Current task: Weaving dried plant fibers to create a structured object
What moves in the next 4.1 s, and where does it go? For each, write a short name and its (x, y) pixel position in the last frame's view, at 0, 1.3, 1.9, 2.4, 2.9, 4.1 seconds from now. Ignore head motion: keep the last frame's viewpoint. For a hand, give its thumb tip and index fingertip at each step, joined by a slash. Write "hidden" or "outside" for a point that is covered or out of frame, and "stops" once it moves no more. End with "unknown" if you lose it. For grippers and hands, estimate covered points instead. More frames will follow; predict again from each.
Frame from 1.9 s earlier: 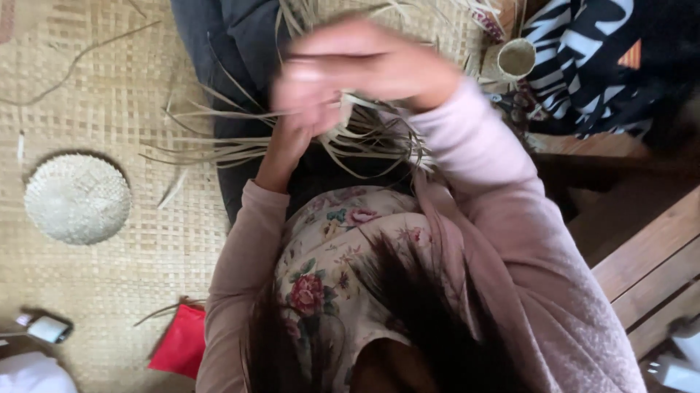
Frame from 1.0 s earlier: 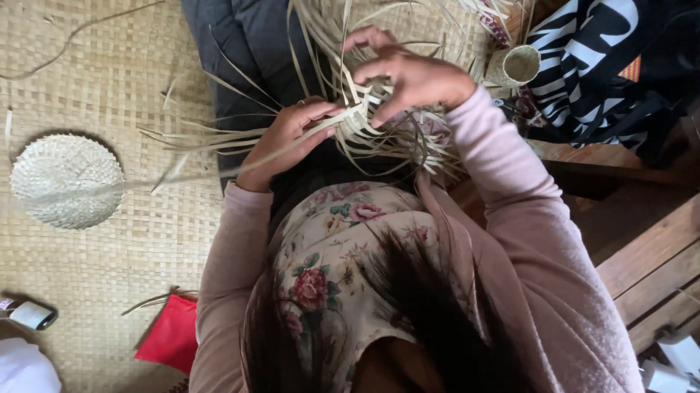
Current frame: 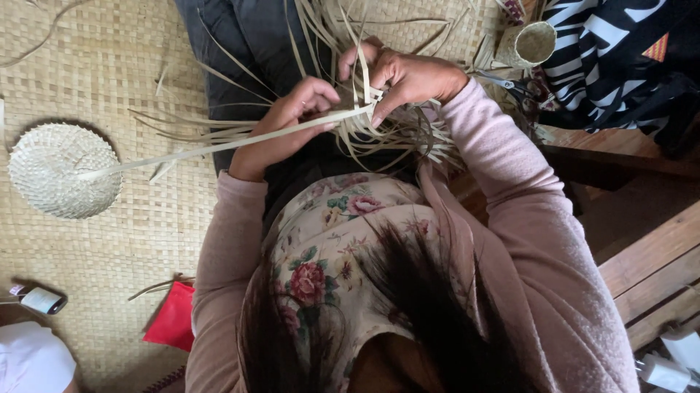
small partly woven fiber basket with long loose strands: (361, 111) (349, 107) (353, 118) (363, 125) (348, 124) (353, 109)
left hand: (330, 126)/(334, 102) (333, 115)/(335, 116) (337, 114)/(335, 126) (350, 129)/(363, 125) (341, 116)/(344, 123) (348, 116)/(350, 114)
right hand: (376, 129)/(369, 116) (358, 118)/(352, 102) (359, 129)/(362, 110) (360, 118)/(357, 113) (361, 135)/(353, 132) (347, 55)/(360, 63)

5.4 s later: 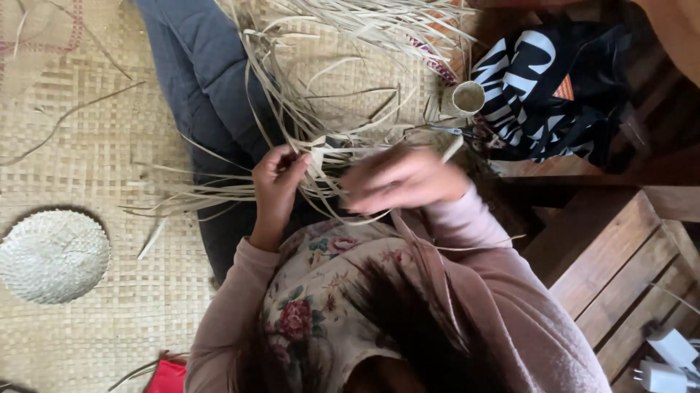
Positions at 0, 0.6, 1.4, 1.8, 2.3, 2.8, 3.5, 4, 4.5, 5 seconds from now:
small partly woven fiber basket with long loose strands: (318, 162) (309, 158) (307, 164) (317, 167) (301, 163) (298, 159) (297, 166) (291, 164) (311, 200) (328, 181)
left hand: (309, 156)/(306, 160) (305, 151)/(304, 134) (160, 150)/(149, 153) (318, 151)/(296, 145) (294, 161)/(285, 165) (286, 166)/(282, 164) (286, 166)/(286, 161) (286, 165)/(289, 167) (303, 185)/(304, 189) (310, 176)/(315, 177)
right hand: (406, 156)/(380, 173) (299, 177)/(312, 160) (297, 181)/(302, 147) (301, 172)/(307, 147) (298, 186)/(295, 138) (297, 187)/(294, 139) (302, 159)/(296, 153) (299, 177)/(297, 174) (294, 197)/(286, 197) (339, 73)/(346, 84)

